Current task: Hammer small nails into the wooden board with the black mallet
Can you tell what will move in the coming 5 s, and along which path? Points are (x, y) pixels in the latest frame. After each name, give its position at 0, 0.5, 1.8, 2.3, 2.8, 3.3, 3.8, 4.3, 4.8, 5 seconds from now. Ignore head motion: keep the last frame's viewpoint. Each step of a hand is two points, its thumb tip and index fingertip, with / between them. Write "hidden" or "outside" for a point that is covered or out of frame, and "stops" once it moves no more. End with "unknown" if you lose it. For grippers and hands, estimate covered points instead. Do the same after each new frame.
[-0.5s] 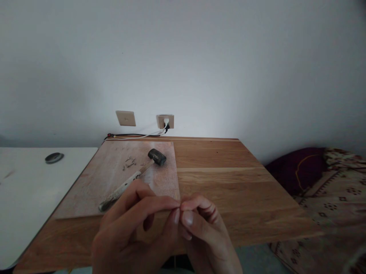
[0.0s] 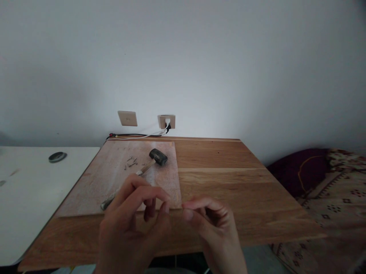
pale wooden board: (131, 174) (131, 174) (131, 174) (131, 174) (131, 174) (136, 175) (178, 184) (185, 183) (183, 180) (183, 180)
black mallet with white handle: (138, 175) (138, 175) (138, 175) (138, 175) (138, 175) (138, 175) (138, 175) (138, 175) (196, 178) (196, 177)
small metal nail: hidden hidden hidden hidden hidden hidden hidden hidden (168, 165) (168, 154)
left hand: (160, 202)/(166, 207) (171, 205)/(178, 209) (170, 201)/(173, 206) (152, 183)/(152, 187) (119, 180)/(119, 179) (87, 185)/(81, 183) (129, 197)/(133, 190) (161, 175)/(163, 172) (166, 167)/(168, 168) (166, 158)/(168, 160)
right hand: (181, 213)/(181, 215) (183, 212)/(182, 214) (196, 214)/(185, 209) (207, 210)/(199, 213) (195, 195)/(195, 218) (169, 199)/(168, 190) (221, 195)/(219, 197) (229, 193)/(228, 188) (196, 179)/(194, 177) (194, 178)/(193, 179)

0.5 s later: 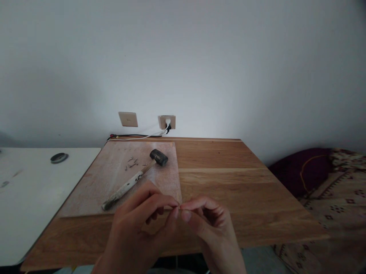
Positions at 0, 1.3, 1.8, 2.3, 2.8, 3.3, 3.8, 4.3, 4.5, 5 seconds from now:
pale wooden board: (132, 174) (132, 174) (132, 174) (132, 174) (137, 175) (178, 184) (185, 183) (184, 180) stops
black mallet with white handle: (138, 176) (138, 176) (138, 176) (138, 176) (138, 176) (138, 176) (138, 176) (197, 178) (196, 177) (217, 173)
small metal nail: hidden hidden hidden hidden hidden hidden hidden (169, 165) (168, 154) (200, 152)
left hand: (172, 205)/(178, 209) (170, 202)/(173, 206) (152, 184)/(152, 188) (120, 180)/(120, 179) (89, 186)/(82, 184) (130, 197)/(134, 191) (162, 175)/(164, 173) (167, 167)/(169, 168) (167, 158)/(168, 160) (197, 154)/(201, 155)
right hand: (183, 212)/(182, 214) (196, 214)/(185, 209) (207, 210)/(199, 213) (195, 195)/(195, 218) (169, 200)/(169, 190) (222, 195)/(219, 197) (230, 193)/(229, 188) (197, 179)/(195, 177) (194, 178)/(193, 179) (216, 178)/(212, 181)

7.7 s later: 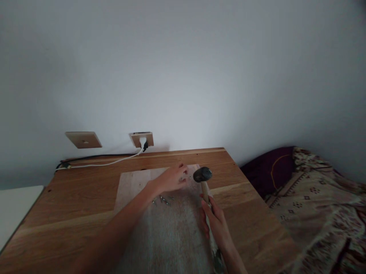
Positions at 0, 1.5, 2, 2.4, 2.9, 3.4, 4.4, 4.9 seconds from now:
black mallet with white handle: (209, 212) (201, 209) (199, 210) (201, 210) (203, 211) (193, 209) (194, 211) (188, 209)
small metal nail: hidden (178, 200) (181, 196) (184, 192) (176, 177) (174, 177) hidden hidden
left hand: (184, 184)/(187, 178) (180, 180)/(185, 173) (180, 200)/(181, 192) (180, 194)/(182, 195) (172, 181)/(176, 182) (169, 181)/(174, 173) (164, 180)/(167, 183) (166, 182)/(170, 177)
right hand: (201, 200)/(199, 198) (192, 201)/(190, 203) (191, 203)/(191, 211) unknown

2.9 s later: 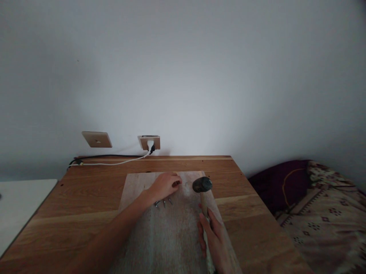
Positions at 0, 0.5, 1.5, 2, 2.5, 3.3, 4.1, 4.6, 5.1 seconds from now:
black mallet with white handle: (206, 220) (197, 216) (197, 219) (191, 216) (188, 214) (192, 217) (187, 216) (182, 215) (179, 215)
small metal nail: hidden hidden hidden hidden hidden (169, 191) (163, 182) stops
left hand: (176, 186)/(180, 187) (173, 186)/(179, 177) (168, 184)/(171, 187) (170, 186)/(174, 181) (166, 189)/(170, 182) (163, 196)/(167, 196) (162, 185)/(164, 185) (162, 187)/(165, 185) (161, 188)/(166, 176)
right hand: (199, 212)/(199, 221) (189, 209)/(187, 211) (190, 214)/(189, 215) (185, 211)/(182, 212) (180, 208)/(178, 204) (185, 213)/(183, 216) (181, 213)/(178, 213) (175, 212)/(174, 208) (171, 210)/(170, 207)

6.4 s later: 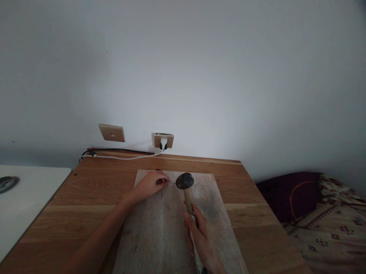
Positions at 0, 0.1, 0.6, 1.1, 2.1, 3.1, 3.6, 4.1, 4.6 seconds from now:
black mallet with white handle: (191, 216) (191, 216) (185, 216) (182, 217) (182, 217) (176, 215) (190, 212) (188, 214) (183, 215)
small metal nail: hidden hidden hidden hidden hidden hidden (168, 203) (152, 176) (156, 179)
left hand: (165, 183)/(169, 184) (165, 184)/(169, 184) (166, 186)/(171, 178) (152, 205)/(154, 197) (156, 185)/(158, 187) (158, 186)/(166, 177) (162, 205)/(166, 203) (146, 183)/(149, 183) (150, 185)/(152, 186)
right hand: (185, 212)/(181, 208) (184, 212)/(181, 208) (179, 212)/(176, 207) (175, 213)/(172, 206) (176, 212)/(172, 208) (169, 212)/(167, 204) (183, 207)/(180, 202) (181, 209)/(178, 203) (176, 210)/(174, 202)

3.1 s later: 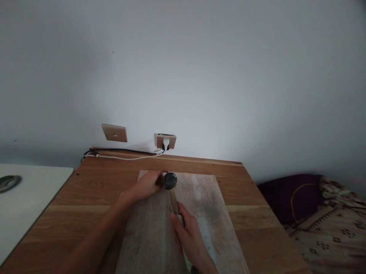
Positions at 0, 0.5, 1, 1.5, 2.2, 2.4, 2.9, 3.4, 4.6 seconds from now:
black mallet with white handle: (178, 216) (192, 213) (190, 216) (185, 216) (171, 216) (171, 215) (202, 233) (200, 238) (191, 237)
small metal nail: hidden (170, 204) (154, 176) (158, 180) (155, 181) (154, 180) (156, 183) (157, 187) (157, 187)
left hand: (160, 186)/(168, 178) (165, 206)/(168, 204) (149, 183)/(151, 184) (152, 186)/(154, 186) (153, 186)/(162, 178) (153, 186)/(162, 177) (163, 186)/(165, 176) (183, 213)/(188, 206) (181, 271)/(189, 234)
right hand: (172, 213)/(169, 205) (185, 208)/(182, 203) (183, 210)/(180, 204) (179, 211)/(176, 203) (163, 213)/(161, 206) (163, 214)/(161, 207) (195, 230)/(193, 226) (197, 230)/(192, 234) (195, 238)/(196, 218)

